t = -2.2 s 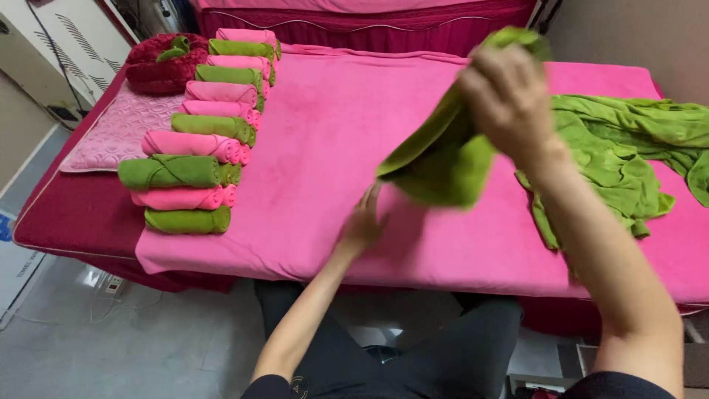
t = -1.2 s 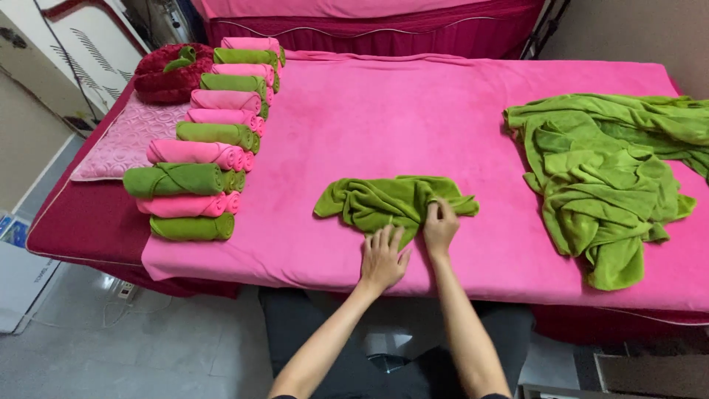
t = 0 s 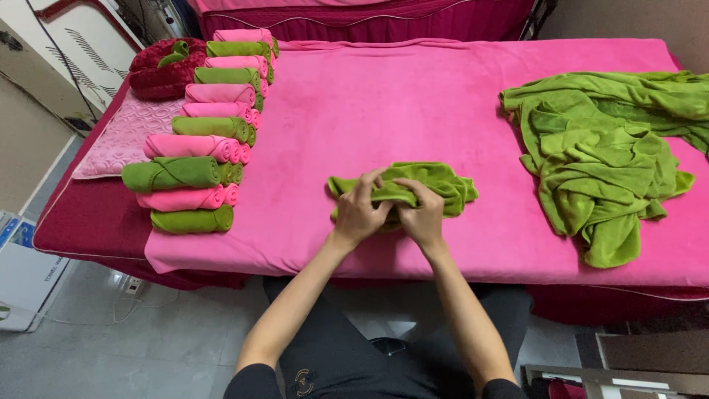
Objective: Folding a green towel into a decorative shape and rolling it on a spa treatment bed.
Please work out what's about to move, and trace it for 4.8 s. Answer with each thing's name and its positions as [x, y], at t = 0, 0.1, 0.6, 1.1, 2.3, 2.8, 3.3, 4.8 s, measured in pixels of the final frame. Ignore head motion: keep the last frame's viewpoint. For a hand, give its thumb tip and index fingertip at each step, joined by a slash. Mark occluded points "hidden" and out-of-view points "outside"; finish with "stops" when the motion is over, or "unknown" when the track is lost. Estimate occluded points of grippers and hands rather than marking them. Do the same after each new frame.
green towel: [404, 188] [402, 191] [408, 195] [403, 204] hidden hidden [420, 6] [396, 192]
left hand: [395, 197]/[385, 169] [388, 205]/[380, 183] [396, 176]/[376, 151] [395, 174]/[370, 133] unknown
right hand: [395, 196]/[393, 180] [404, 182]/[404, 177] [395, 199]/[396, 152] [395, 165]/[395, 161] unknown

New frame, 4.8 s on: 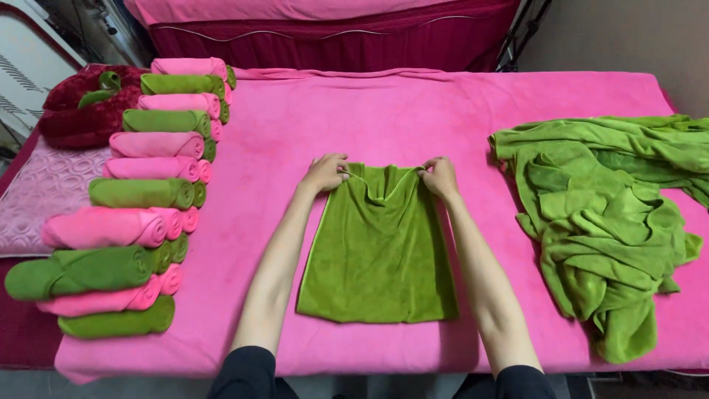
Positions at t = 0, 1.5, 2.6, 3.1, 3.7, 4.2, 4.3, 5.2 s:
green towel: [379, 246] [371, 234] [403, 374] [376, 308] [368, 241] [368, 235] [367, 236] [369, 241]
left hand: [349, 175]/[350, 174] [263, 169]/[266, 166] [134, 365]/[91, 373] [278, 212]/[271, 204] [301, 165]/[299, 163] [298, 247]/[285, 231] [297, 265]/[286, 247] [290, 297]/[289, 287]
right hand: [419, 173]/[419, 168] [491, 188]/[488, 172] [644, 311]/[676, 311] [495, 225]/[507, 205] [425, 167]/[432, 157] [429, 217]/[443, 200] [434, 242]/[447, 224] [455, 301]/[459, 287]

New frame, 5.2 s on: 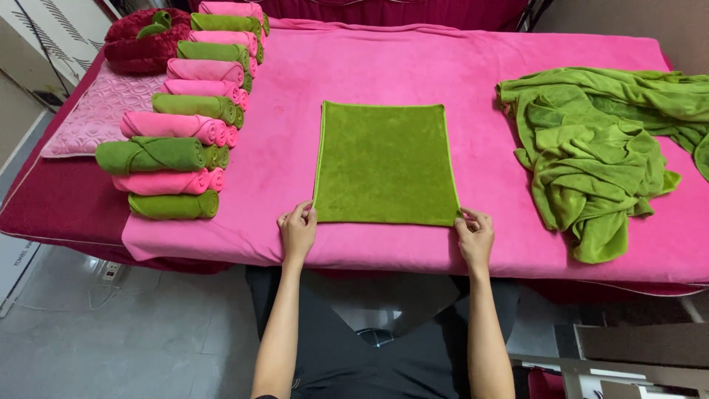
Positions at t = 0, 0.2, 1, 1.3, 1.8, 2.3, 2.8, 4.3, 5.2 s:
left hand: [314, 211]/[313, 203] [315, 216]/[315, 210] [381, 226]/[384, 215] [362, 224]/[365, 217] [324, 229]/[328, 225] [368, 208]/[369, 190] [360, 200]/[363, 188] [352, 139]/[349, 130] [330, 116]/[327, 107]
right hand: [458, 221]/[462, 209] [457, 227]/[461, 216] [385, 238]/[385, 222] [400, 237]/[401, 221] [445, 233]/[445, 229] [411, 212]/[412, 195] [413, 203]/[417, 186] [410, 143]/[415, 130] [424, 120]/[429, 112]

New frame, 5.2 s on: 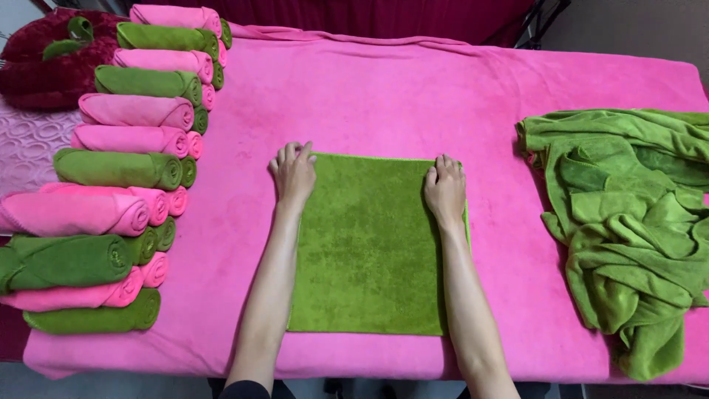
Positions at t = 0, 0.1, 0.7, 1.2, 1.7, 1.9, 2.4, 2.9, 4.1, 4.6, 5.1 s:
green towel: [374, 242] [374, 242] [382, 242] [385, 240] [384, 240] [385, 239] stops
left hand: [314, 158]/[310, 146] [315, 158]/[303, 145] [319, 161]/[313, 138] [337, 162]/[345, 141] [345, 168]/[358, 155] [348, 167]/[359, 159] [354, 165]/[361, 158] [360, 169]/[365, 160] [375, 179]/[383, 166] stops
right hand: [433, 168]/[438, 157] [431, 168]/[436, 157] [355, 201]/[354, 184] [316, 239]/[311, 224] [369, 193]/[368, 182] [320, 232]/[317, 227] [354, 205]/[350, 200] [358, 205]/[358, 195] [377, 192]/[379, 184] [302, 271]/[304, 269] [339, 233]/[336, 230]

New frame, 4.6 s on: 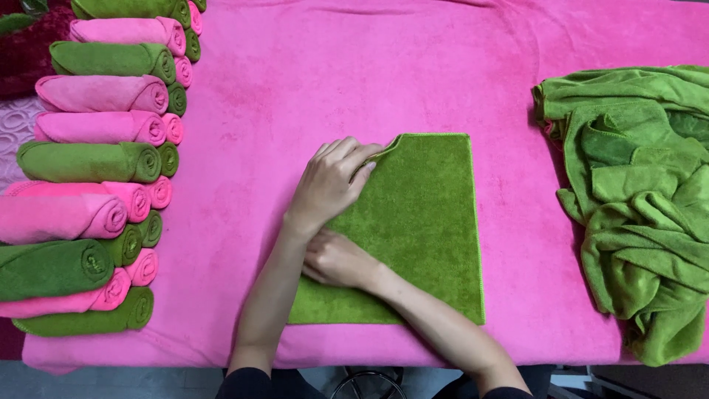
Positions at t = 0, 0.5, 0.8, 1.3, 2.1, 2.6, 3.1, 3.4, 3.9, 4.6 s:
left hand: [371, 164]/[380, 152] [372, 166]/[381, 152] [378, 170]/[387, 157] [397, 200]/[419, 190] [384, 273]/[383, 261] [329, 274]/[310, 245] [324, 278]/[298, 250] [319, 279]/[288, 252] [275, 299]/[255, 274] [273, 303]/[257, 279]
right hand: [298, 263]/[301, 260] [336, 221]/[333, 217] [373, 185]/[371, 180] [394, 174]/[391, 153] [399, 164]/[393, 144] [398, 163]/[392, 143] [399, 162]/[398, 142] [400, 160]/[400, 139] [400, 160]/[399, 139] [455, 145]/[457, 134]

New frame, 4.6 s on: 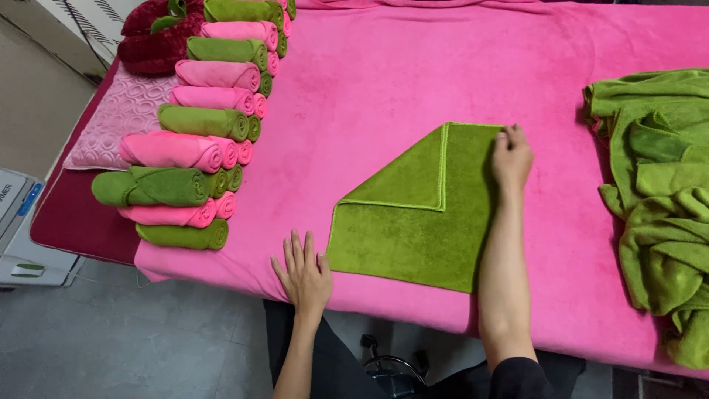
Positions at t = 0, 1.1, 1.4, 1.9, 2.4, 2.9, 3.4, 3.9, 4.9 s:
left hand: [320, 253]/[310, 232] [446, 207]/[443, 192] [447, 210]/[442, 191] [438, 208]/[439, 193] [455, 234]/[464, 214] [504, 319]/[506, 280] [505, 293]/[515, 285] [504, 287]/[512, 273] [413, 249]/[401, 225]
right hand: [500, 136]/[503, 126] [516, 165]/[515, 150] [517, 166]/[516, 152] [489, 171]/[489, 156] [506, 176]/[506, 163] [535, 209]/[537, 194] [569, 242]/[555, 224] [509, 261]/[496, 242] [513, 272]/[505, 249]

